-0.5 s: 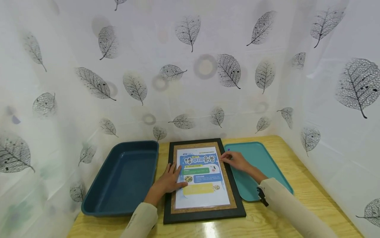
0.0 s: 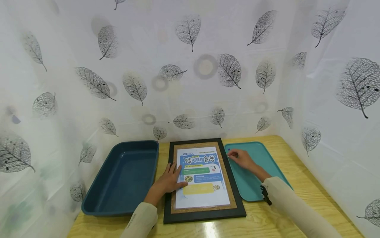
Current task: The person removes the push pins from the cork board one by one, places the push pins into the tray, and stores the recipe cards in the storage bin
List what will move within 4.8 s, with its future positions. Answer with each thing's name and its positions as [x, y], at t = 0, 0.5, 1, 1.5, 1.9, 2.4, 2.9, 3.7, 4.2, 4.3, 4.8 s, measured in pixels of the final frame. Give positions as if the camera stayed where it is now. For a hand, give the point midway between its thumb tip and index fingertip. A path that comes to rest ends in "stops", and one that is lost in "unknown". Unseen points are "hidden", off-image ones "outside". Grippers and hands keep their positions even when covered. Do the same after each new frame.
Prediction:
right hand: [229, 156] [231, 157] [231, 160] [231, 162] [230, 160] [224, 162] [219, 167] stops

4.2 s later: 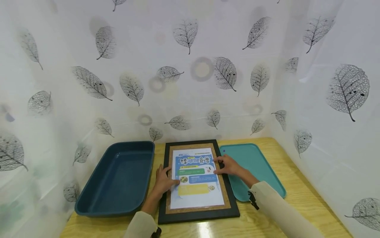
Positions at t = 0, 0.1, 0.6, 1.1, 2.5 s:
colorful printed recipe cards: [195, 178] [195, 178] [195, 177] [192, 174] [123, 173]
left hand: [174, 174] [174, 174] [173, 169] [168, 165] [98, 168]

